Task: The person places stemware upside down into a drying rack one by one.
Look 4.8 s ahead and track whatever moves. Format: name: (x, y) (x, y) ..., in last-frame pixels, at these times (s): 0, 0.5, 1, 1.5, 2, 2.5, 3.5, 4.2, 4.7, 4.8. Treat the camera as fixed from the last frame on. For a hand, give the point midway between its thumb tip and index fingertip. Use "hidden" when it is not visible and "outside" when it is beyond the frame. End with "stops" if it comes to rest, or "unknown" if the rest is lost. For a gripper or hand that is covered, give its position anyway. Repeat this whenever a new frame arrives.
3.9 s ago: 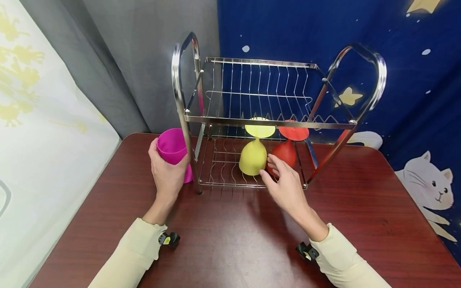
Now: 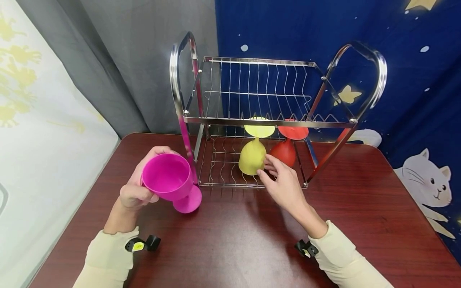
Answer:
magenta plastic goblet: (172, 182) (184, 190) (193, 189) (205, 189) (212, 188) (218, 186) (230, 181) (234, 180) stops
left hand: (160, 177) (172, 182) (182, 181) (194, 183) (201, 180) (206, 178) (217, 173) (223, 173) stops
right hand: (257, 163) (257, 163) (257, 163) (258, 163) (256, 163) (252, 165) (242, 177) (239, 181) stops

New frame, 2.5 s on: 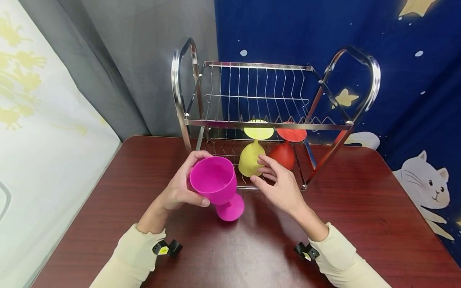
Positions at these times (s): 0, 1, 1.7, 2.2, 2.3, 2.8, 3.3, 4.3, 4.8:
magenta plastic goblet: (218, 186) (229, 182) (234, 181) (234, 182) (234, 182) (236, 181) (237, 183) (242, 183) (245, 184)
left hand: (206, 179) (217, 175) (222, 175) (223, 176) (223, 176) (223, 173) (217, 169) (233, 183) (238, 186)
right hand: (251, 167) (241, 178) (238, 182) (238, 181) (238, 181) (239, 181) (236, 183) (239, 184) (240, 184)

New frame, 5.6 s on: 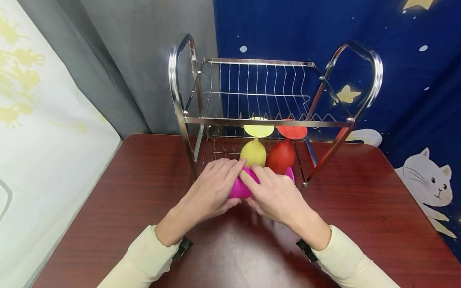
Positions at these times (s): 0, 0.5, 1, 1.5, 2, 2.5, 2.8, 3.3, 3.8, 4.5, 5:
magenta plastic goblet: (245, 182) (243, 181) (242, 181) (242, 180) (243, 175) (242, 169) (238, 166) (233, 162) (229, 160) (227, 158) (228, 155)
left hand: (238, 181) (234, 180) (234, 182) (231, 181) (228, 179) (227, 176) (224, 175) (223, 173) (221, 172) (220, 169) (221, 164)
right hand: (239, 185) (240, 179) (240, 181) (251, 173) (276, 157) (293, 148) (308, 144) (330, 144) (334, 139) stops

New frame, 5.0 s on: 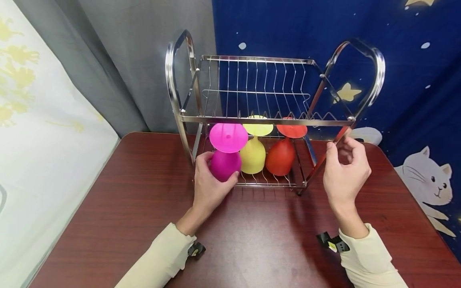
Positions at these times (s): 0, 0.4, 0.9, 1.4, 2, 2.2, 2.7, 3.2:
magenta plastic goblet: (227, 154) (226, 154) (225, 150) (225, 144) stops
left hand: (220, 163) (219, 163) (219, 159) (220, 155) stops

